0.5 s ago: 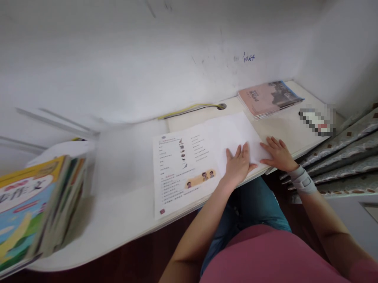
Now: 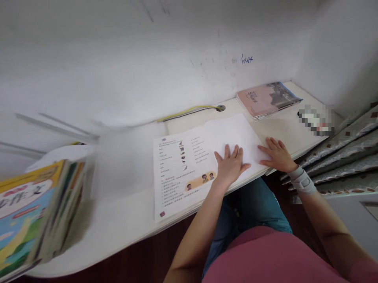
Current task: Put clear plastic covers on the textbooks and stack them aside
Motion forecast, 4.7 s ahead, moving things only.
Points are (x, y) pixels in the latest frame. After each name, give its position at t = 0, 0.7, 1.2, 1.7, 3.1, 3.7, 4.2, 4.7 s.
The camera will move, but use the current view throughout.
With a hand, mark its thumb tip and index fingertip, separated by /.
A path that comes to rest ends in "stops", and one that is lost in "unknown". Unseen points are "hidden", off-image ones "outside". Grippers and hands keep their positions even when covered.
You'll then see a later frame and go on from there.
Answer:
white illustrated encyclopedia textbook: (209, 161) (212, 161) (210, 162) (207, 164) (212, 163) (210, 162) (232, 147) (242, 148)
clear plastic book cover: (259, 143) (260, 142) (247, 144) (248, 146) (252, 145) (243, 147) (235, 157) (241, 150)
left hand: (249, 163)/(242, 149) (253, 162)/(247, 148) (177, 176)/(163, 168) (161, 184)/(146, 177) (163, 185)/(158, 178) (166, 180)/(162, 186) (221, 131)/(217, 113) (225, 168)/(219, 158)
right hand: (260, 161)/(259, 146) (261, 160)/(259, 147) (245, 166)/(242, 155) (229, 180)/(232, 162) (234, 176)/(239, 160) (224, 194)/(222, 175) (255, 132)/(232, 131) (266, 140)/(262, 135)

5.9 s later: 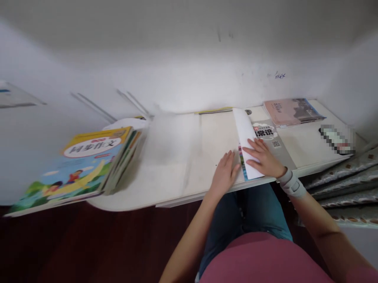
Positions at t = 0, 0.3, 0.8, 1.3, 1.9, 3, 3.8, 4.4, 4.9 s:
white illustrated encyclopedia textbook: (260, 148) (256, 149) (249, 150) (248, 150) stops
clear plastic book cover: (232, 153) (218, 155) (209, 155) (208, 156) (205, 156) (202, 159) (200, 161) stops
left hand: (238, 165)/(233, 152) (213, 166)/(206, 156) (218, 171)/(210, 156) (213, 172)/(212, 158) (217, 172)/(218, 163) (227, 165)/(224, 156) (250, 178)/(239, 160) (246, 176)/(235, 162) (256, 172)/(247, 155)
right hand: (248, 160)/(243, 148) (228, 166)/(226, 156) (220, 167)/(217, 159) (217, 174)/(216, 162) (228, 172)/(224, 157) (247, 157)/(245, 145) (248, 159)/(246, 148) (245, 166)/(242, 151) (250, 158)/(248, 147)

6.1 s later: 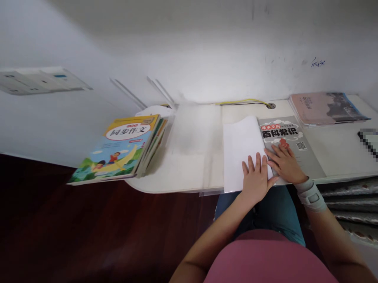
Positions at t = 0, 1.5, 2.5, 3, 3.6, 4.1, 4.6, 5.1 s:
white illustrated encyclopedia textbook: (266, 151) (264, 150) (262, 150) (262, 153) (262, 152) (262, 152) (261, 153) (258, 159)
clear plastic book cover: (218, 156) (213, 157) (209, 157) (209, 161) (208, 160) (208, 159) (207, 159) (222, 174)
left hand: (276, 178)/(264, 157) (267, 159)/(249, 148) (267, 173)/(258, 156) (278, 184)/(259, 164) (276, 169)/(263, 153) (269, 168)/(259, 156) (202, 163)/(202, 167) (205, 164)/(210, 166)
right hand: (269, 162)/(265, 150) (277, 156)/(278, 144) (277, 156)/(277, 144) (277, 155)/(277, 144) (276, 155)/(277, 144) (277, 155)/(277, 144) (252, 187)/(257, 160) (268, 194)/(258, 174)

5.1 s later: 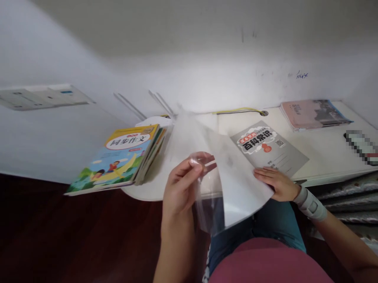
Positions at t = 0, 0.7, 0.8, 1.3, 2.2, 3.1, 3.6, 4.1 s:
white illustrated encyclopedia textbook: (251, 161) (267, 157) (266, 158) (263, 161) (261, 154) (267, 154) stops
clear plastic book cover: (219, 178) (267, 157) (266, 158) (263, 161) (261, 154) (267, 154) stops
left hand: (201, 165)/(206, 167) (240, 153)/(233, 142) (236, 153)/(229, 143) (228, 137)/(225, 142) (233, 134)/(231, 129) (260, 146)/(255, 133) (248, 140)/(241, 134) (259, 144)/(252, 131)
right hand: (263, 196)/(253, 177) (299, 156)/(304, 145) (297, 152)/(300, 142) (286, 130)/(286, 135) (283, 128)/(282, 127) (248, 132)/(247, 135) (276, 135)/(278, 128) (247, 135)/(245, 135)

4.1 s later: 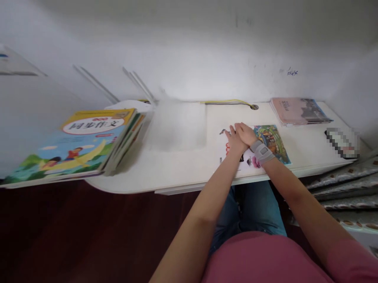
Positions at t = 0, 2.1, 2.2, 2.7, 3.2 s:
right hand: (236, 127)/(234, 127) (273, 123)/(274, 124) (272, 125)/(273, 126) stops

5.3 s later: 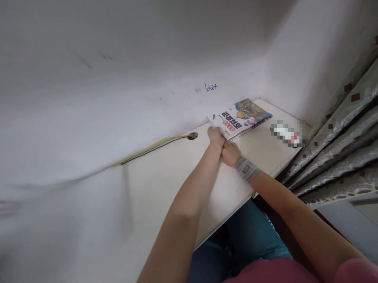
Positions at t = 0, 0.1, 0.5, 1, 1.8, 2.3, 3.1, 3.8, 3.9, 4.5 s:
clear plastic book cover: (68, 224) (68, 224) (68, 224) (76, 231) (76, 227) (165, 192) (190, 197) stops
right hand: (220, 153)/(219, 150) (220, 153)/(219, 151) (223, 152)/(220, 151) (225, 152)/(223, 150) (181, 208)/(179, 182) (226, 178)/(215, 170) (237, 189)/(232, 174) (238, 180)/(235, 173) stops

